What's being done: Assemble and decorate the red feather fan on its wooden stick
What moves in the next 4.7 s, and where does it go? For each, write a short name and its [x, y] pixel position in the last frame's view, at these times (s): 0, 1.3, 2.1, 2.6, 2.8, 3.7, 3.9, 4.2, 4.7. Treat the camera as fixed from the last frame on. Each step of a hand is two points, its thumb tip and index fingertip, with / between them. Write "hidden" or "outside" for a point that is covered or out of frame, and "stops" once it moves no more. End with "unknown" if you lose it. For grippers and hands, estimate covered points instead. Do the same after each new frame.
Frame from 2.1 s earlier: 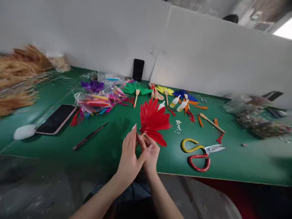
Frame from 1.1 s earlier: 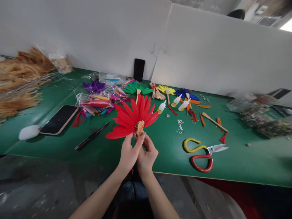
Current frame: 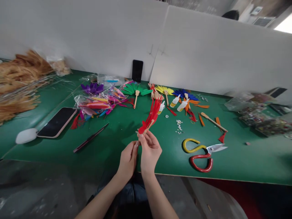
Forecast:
red feather fan with wooden handle: [149, 122] [139, 117] [140, 119] [136, 129] [135, 132] stops
left hand: [138, 144]/[141, 150] [135, 141]/[136, 149] [130, 143]/[132, 144] [137, 150]/[136, 156] [141, 152]/[140, 157] [126, 152]/[130, 140] [136, 149]/[138, 134] stops
right hand: [141, 133]/[144, 130] [138, 130]/[134, 127] [140, 135]/[137, 126] [143, 146]/[140, 150] [156, 142]/[154, 151] [157, 123]/[161, 130] [155, 125]/[158, 132] [155, 126]/[158, 131] [152, 121]/[155, 126]

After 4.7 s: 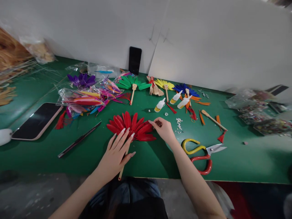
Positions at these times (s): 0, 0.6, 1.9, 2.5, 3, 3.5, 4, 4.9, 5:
left hand: [132, 152]/[134, 136] [132, 152]/[134, 136] [130, 110]/[126, 114] [126, 114]/[127, 115] [128, 114]/[127, 116] [126, 114]/[127, 116] stops
right hand: [151, 121]/[153, 125] [150, 120]/[153, 123] [135, 111]/[135, 113] [131, 117]/[129, 116] [131, 118]/[129, 117] [131, 118]/[129, 118] [132, 119]/[129, 119] [131, 116]/[130, 116] [130, 115]/[129, 116]

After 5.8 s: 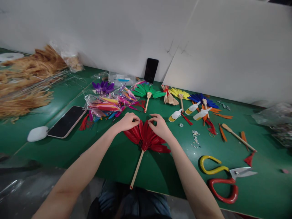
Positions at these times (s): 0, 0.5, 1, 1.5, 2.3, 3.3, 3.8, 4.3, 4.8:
left hand: [140, 121]/[140, 123] [140, 116]/[141, 120] [142, 120]/[139, 123] [141, 120]/[137, 124] [139, 121]/[135, 123] [133, 120]/[132, 121] [155, 121]/[151, 123] [155, 124]/[149, 123] [156, 119]/[148, 120]
right hand: [149, 123]/[148, 123] [151, 131]/[147, 124] [138, 162]/[140, 140] [138, 163]/[140, 140] [139, 162]/[140, 140] [140, 165]/[144, 141] [143, 167]/[147, 143] stops

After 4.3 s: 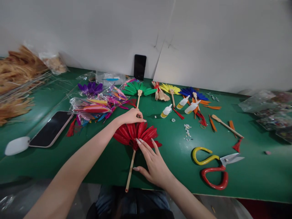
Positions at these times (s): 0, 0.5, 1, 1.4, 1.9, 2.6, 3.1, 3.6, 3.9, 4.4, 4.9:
left hand: [146, 122]/[141, 122] [147, 117]/[140, 119] [113, 106]/[116, 109] [74, 127]/[74, 126] [69, 108]/[72, 107] [80, 120]/[83, 115] [82, 111]/[80, 112] [82, 115]/[78, 109] [77, 115]/[75, 110] [133, 165]/[135, 154] [141, 160]/[142, 164]
right hand: [136, 167]/[137, 143] [136, 167]/[138, 143] [152, 153]/[152, 150] [160, 145]/[160, 144] [159, 147]/[157, 146] [160, 149]/[156, 149] [157, 153]/[152, 157] [162, 158]/[153, 168] [164, 154]/[153, 172] [165, 148]/[138, 154] [173, 158]/[134, 168]

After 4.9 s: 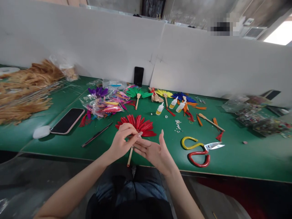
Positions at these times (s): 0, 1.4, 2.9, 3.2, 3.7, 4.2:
clear bag of multicolored feathers: [104, 106] [104, 106] [104, 106] [104, 106] [107, 102] [138, 101]
left hand: [139, 133]/[140, 137] [149, 139]/[145, 145] unknown
right hand: [161, 130]/[134, 138] [145, 135]/[133, 132] [147, 128]/[144, 137] [136, 126]/[136, 135] [140, 118]/[138, 122] [146, 104]/[146, 102]

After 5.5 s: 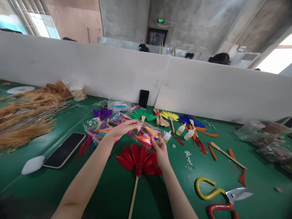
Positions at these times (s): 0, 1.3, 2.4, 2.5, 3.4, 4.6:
clear bag of multicolored feathers: [147, 134] [146, 133] [145, 138] [144, 137] [144, 134] [139, 133]
left hand: [139, 125]/[142, 125] [133, 119]/[136, 130] [133, 143]/[131, 142] [134, 142]/[131, 142] [135, 127]/[132, 130] [135, 130]/[137, 126]

